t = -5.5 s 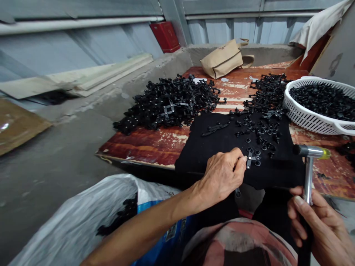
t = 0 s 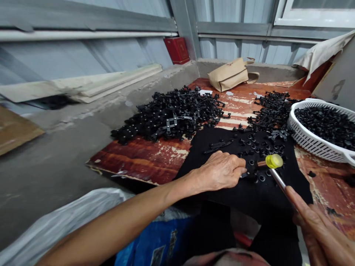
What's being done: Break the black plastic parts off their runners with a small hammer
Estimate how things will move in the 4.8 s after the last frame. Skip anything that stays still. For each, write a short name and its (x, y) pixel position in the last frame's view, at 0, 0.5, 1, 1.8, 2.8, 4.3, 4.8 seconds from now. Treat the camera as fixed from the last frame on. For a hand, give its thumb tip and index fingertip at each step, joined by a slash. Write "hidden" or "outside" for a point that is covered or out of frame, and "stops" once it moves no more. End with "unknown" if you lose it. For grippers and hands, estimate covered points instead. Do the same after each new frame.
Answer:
small hammer with yellow and black tips: hidden hidden (302, 184) (304, 182) hidden (288, 188) outside
black plastic runner strip: (247, 174) (248, 173) (248, 179) (266, 202) (248, 182) (254, 174) (255, 175)
left hand: (242, 169)/(237, 179) (242, 168)/(237, 179) (246, 173)/(239, 181) (254, 197)/(251, 212) (250, 183)/(246, 187) (252, 175)/(241, 187) (250, 175)/(240, 185)

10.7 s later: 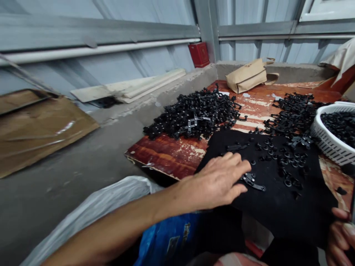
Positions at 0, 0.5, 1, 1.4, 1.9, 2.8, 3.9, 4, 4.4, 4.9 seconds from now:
small hammer with yellow and black tips: hidden hidden (308, 198) (316, 208) (309, 207) (293, 164) (257, 137) (259, 136) (262, 132) (258, 149)
black plastic runner strip: (251, 181) (271, 211) (273, 214) (274, 207) (286, 234) (241, 193) (224, 187) stops
left hand: (246, 184)/(249, 174) (263, 205)/(262, 195) (275, 216)/(265, 205) (273, 218)/(265, 199) (268, 242)/(281, 247) (246, 189)/(238, 185) (227, 185)/(225, 186) stops

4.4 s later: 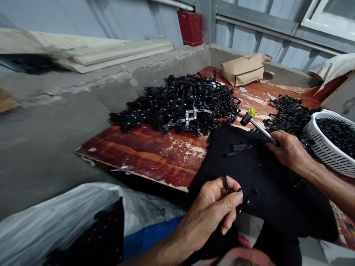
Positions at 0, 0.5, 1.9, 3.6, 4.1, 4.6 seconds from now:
small hammer with yellow and black tips: (265, 132) (263, 149) (260, 141) hidden hidden (299, 190)
black plastic runner strip: (239, 194) (240, 195) (246, 179) (256, 162) (256, 163) (255, 160)
left hand: (244, 193)/(237, 193) (245, 193)/(237, 194) (254, 178)/(245, 174) (254, 157)/(254, 158) (254, 158)/(254, 158) (252, 157)/(250, 154)
right hand: (264, 146)/(265, 142) (267, 163)/(272, 167) (265, 155)/(266, 151) unknown

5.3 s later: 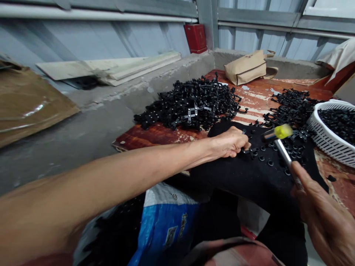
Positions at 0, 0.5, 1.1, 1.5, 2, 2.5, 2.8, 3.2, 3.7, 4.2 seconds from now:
small hammer with yellow and black tips: (286, 157) (271, 162) (288, 154) (280, 156) (307, 168) (310, 182) (305, 182) (305, 170) (309, 172) (313, 174)
black plastic runner strip: (248, 149) (249, 151) (262, 183) (263, 185) (260, 168) (258, 165) (259, 165) (258, 165) (258, 164) (261, 159)
left hand: (251, 148)/(247, 147) (250, 149)/(245, 145) (266, 193)/(268, 181) (263, 174)/(255, 175) (264, 160)/(252, 167) (260, 156)/(251, 163) (261, 156)/(250, 164) (258, 157)/(248, 164) (259, 156)/(248, 165) (262, 153)/(256, 158)
right hand: (299, 202)/(295, 168) (298, 204)/(284, 174) (278, 175)/(276, 170) (274, 179)/(271, 175) (299, 192)/(293, 186) (305, 206)/(297, 200) (302, 208)/(292, 200) (308, 212)/(309, 179) unknown

